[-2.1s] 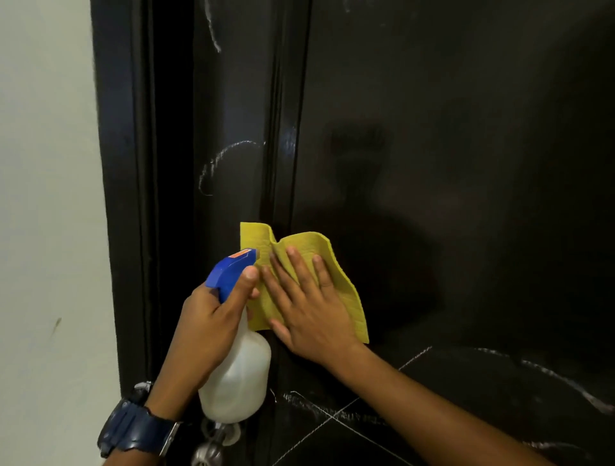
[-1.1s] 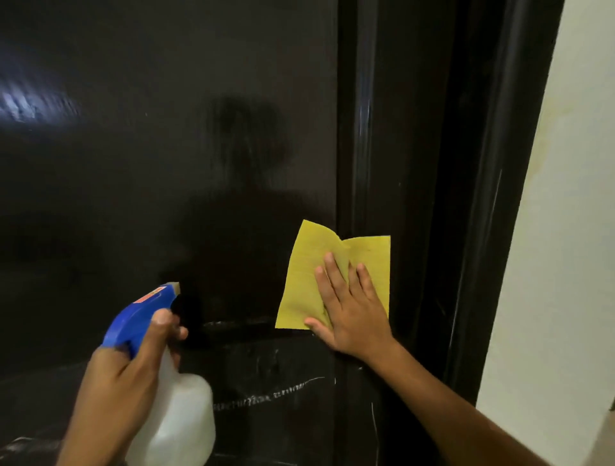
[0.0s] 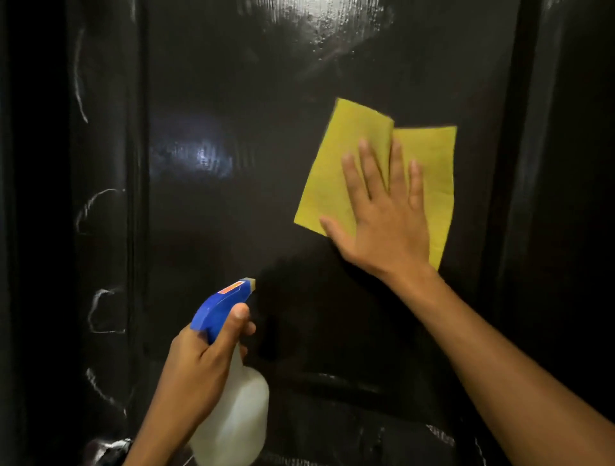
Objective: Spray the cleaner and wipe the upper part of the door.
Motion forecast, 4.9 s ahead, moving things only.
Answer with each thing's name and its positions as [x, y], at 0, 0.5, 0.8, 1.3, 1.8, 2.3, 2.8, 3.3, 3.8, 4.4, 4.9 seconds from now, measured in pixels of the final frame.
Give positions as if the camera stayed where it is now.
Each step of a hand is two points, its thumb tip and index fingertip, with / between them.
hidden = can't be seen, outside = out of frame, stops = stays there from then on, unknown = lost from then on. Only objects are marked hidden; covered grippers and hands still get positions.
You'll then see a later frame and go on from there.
white spray bottle with blue nozzle: [234, 380] [115, 342] [64, 326] [50, 304] [67, 235] [76, 209] [166, 190] [235, 187] [392, 189] [359, 372] outside
yellow cleaning cloth: [382, 181] [264, 236] [220, 171] [174, 81] [187, 166] [204, 119] outside outside [575, 9] [559, 245] [533, 322]
left hand: [235, 304]/[254, 315] [122, 260]/[151, 296] [76, 248]/[110, 267] [62, 245]/[94, 254] [57, 147]/[103, 191] [69, 121]/[112, 157] [150, 102]/[187, 153] [232, 73]/[254, 133] [437, 32]/[395, 135] [374, 266]/[379, 291] outside
right hand: [325, 217]/[352, 153] [233, 271]/[233, 215] [182, 209]/[197, 150] [134, 115]/[153, 56] [146, 193]/[157, 139] [166, 152]/[183, 93] [176, 24]/outside outside [513, 46]/outside [511, 275]/[556, 219] [501, 358]/[524, 299]

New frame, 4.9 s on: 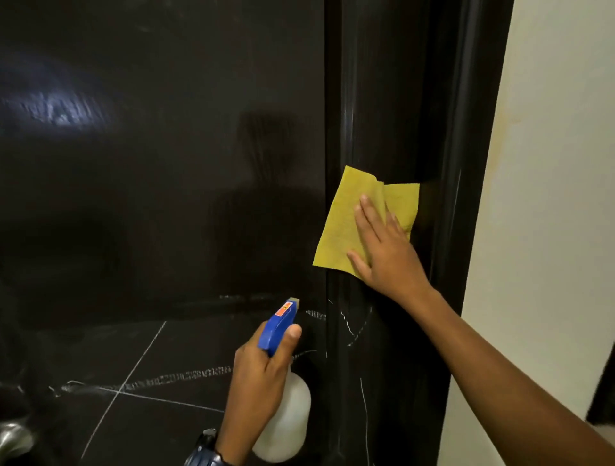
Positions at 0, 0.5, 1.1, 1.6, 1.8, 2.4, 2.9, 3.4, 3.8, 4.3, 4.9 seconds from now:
white spray bottle with blue nozzle: [289, 386] [326, 396] [320, 412] [310, 412] [303, 416] [257, 439] [255, 433] [236, 415] [203, 391] [191, 412] [209, 412]
yellow cleaning cloth: [365, 221] [375, 276] [371, 327] [372, 327] [373, 327] [328, 310] [368, 324] [397, 366] [332, 311] [343, 362] [340, 322]
left hand: [293, 330]/[297, 331] [327, 348]/[319, 357] [323, 370]/[311, 375] [315, 371]/[306, 374] [307, 370]/[299, 381] [254, 391]/[251, 405] [250, 389]/[246, 396] [227, 374]/[235, 374] [203, 349]/[218, 341] [181, 371]/[209, 362] [205, 367]/[223, 358]
right hand: [348, 252]/[359, 206] [360, 308]/[368, 266] [359, 368]/[365, 319] [357, 366]/[364, 318] [358, 362]/[364, 318] [340, 342]/[312, 323] [365, 342]/[377, 291] [397, 354]/[414, 353] [312, 321]/[318, 319] [339, 365]/[340, 359] [334, 324]/[336, 320]

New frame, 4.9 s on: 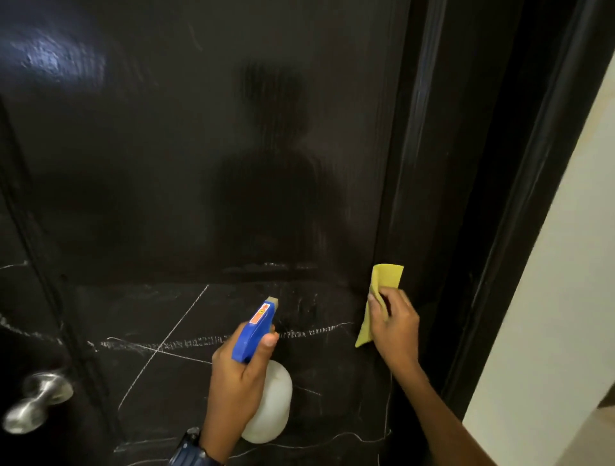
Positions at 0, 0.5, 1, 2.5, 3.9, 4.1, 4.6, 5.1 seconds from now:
white spray bottle with blue nozzle: [271, 377] [258, 403] [242, 405] [42, 400] [46, 432] [102, 421] [248, 407] [232, 437]
yellow cleaning cloth: [381, 296] [333, 290] [330, 290] [200, 298] [105, 311] [211, 312] [383, 301] [382, 313]
left hand: [269, 333]/[276, 325] [253, 355]/[253, 362] [235, 360]/[239, 361] [20, 351]/[51, 352] [32, 398]/[62, 388] [87, 389]/[104, 375] [241, 371]/[238, 376] [230, 392]/[228, 389]
right hand: [373, 297]/[376, 294] [333, 318]/[325, 300] [334, 312]/[305, 294] [212, 323]/[171, 305] [107, 341]/[63, 318] [221, 330]/[187, 315] [393, 320]/[363, 301] [388, 325]/[380, 292]

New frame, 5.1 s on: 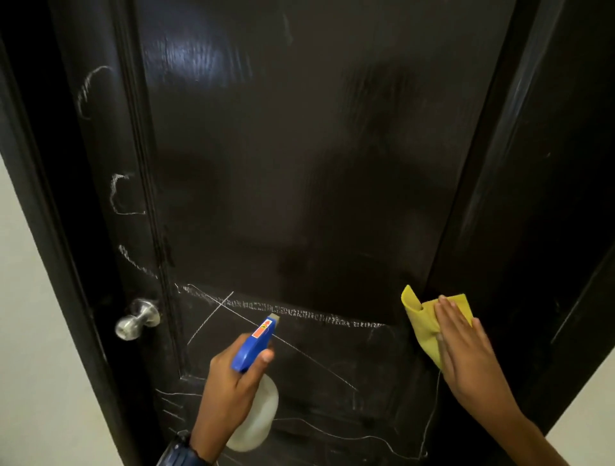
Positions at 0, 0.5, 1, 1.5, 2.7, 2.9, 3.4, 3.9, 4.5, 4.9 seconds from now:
white spray bottle with blue nozzle: [261, 387] [211, 360] [223, 368] [238, 402] [227, 393] [243, 398] [254, 410] [247, 415] [294, 409] [291, 394]
yellow cleaning cloth: [435, 324] [411, 390] [439, 425] outside [396, 382] [393, 365] [400, 342] [385, 363] [389, 354] [390, 354]
left hand: [265, 348]/[267, 348] [225, 320]/[229, 326] [225, 320]/[238, 321] [245, 348]/[249, 349] [225, 370]/[248, 354] [241, 368]/[263, 352] [250, 390]/[262, 386] [243, 392]/[257, 387] [309, 401]/[318, 390] [303, 380]/[314, 376]
right hand: [440, 337]/[438, 301] [438, 375]/[436, 351] [470, 401]/[459, 394] [429, 460]/[419, 429] [407, 395]/[426, 372] [402, 357]/[410, 351] [375, 331]/[415, 322] [394, 353]/[397, 357] [365, 354]/[402, 339] [366, 354]/[401, 340]

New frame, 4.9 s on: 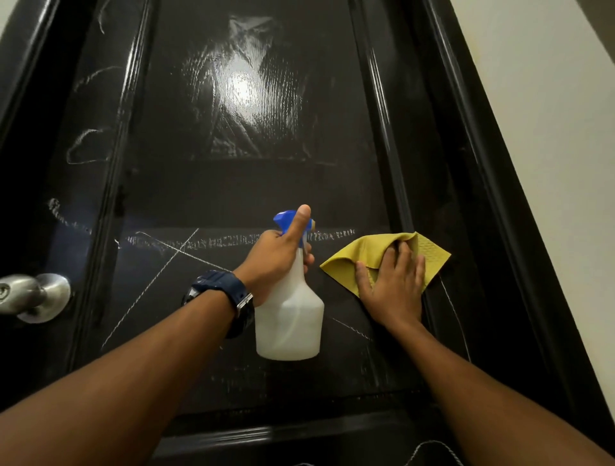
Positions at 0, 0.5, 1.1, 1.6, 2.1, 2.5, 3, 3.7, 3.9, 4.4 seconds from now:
white spray bottle with blue nozzle: [291, 291] [295, 289] [267, 272] [256, 260] [253, 272] [235, 289] [144, 320] [39, 323] [21, 347] outside
yellow cleaning cloth: [384, 260] [386, 260] [387, 261] [387, 260] [388, 261] [388, 261] [225, 231] [175, 239] [158, 247] [132, 294]
left hand: [306, 203]/[315, 248] [320, 206]/[318, 250] [297, 192]/[289, 237] [277, 180]/[274, 222] [260, 189]/[263, 234] [255, 200]/[253, 250] [171, 224]/[170, 279] [64, 219]/[76, 271] [48, 242]/[61, 291] [15, 269]/[25, 320]
right hand: [362, 261]/[389, 251] [362, 262]/[388, 253] [362, 263]/[389, 254] [362, 262]/[389, 255] [362, 262]/[389, 255] [362, 263]/[389, 255] [173, 261]/[186, 223] [120, 288]/[139, 232] [99, 290]/[121, 242] [69, 361]/[91, 302]

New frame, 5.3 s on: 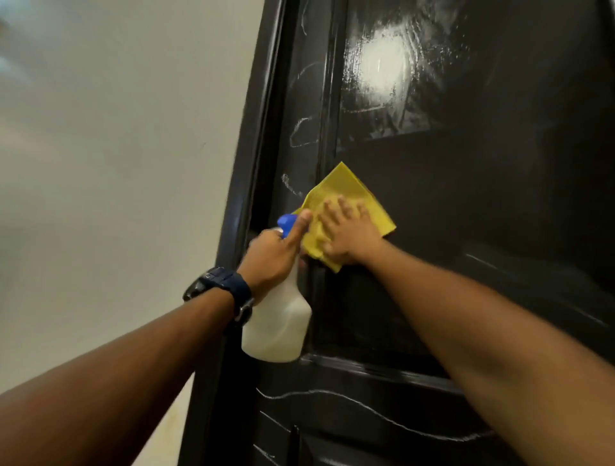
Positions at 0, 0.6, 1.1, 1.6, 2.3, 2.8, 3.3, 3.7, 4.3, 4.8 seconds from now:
white spray bottle with blue nozzle: [283, 293] [272, 294] [315, 280] [382, 289] [465, 313] [530, 328] [529, 318] [590, 360] [583, 353] [513, 361]
yellow cleaning cloth: [341, 213] [330, 310] [581, 276] [586, 308] outside outside outside outside outside outside
left hand: [307, 211]/[302, 257] [296, 215]/[298, 259] [345, 193]/[343, 240] [411, 207]/[406, 250] [497, 226]/[480, 269] [569, 241]/[545, 288] [562, 230]/[543, 279] outside/[614, 323] outside/[601, 306] [537, 266]/[527, 319]
right hand: [321, 239]/[323, 206] [321, 346]/[316, 313] [546, 320]/[553, 288] [522, 321]/[556, 286] [606, 357]/outside outside outside outside outside outside

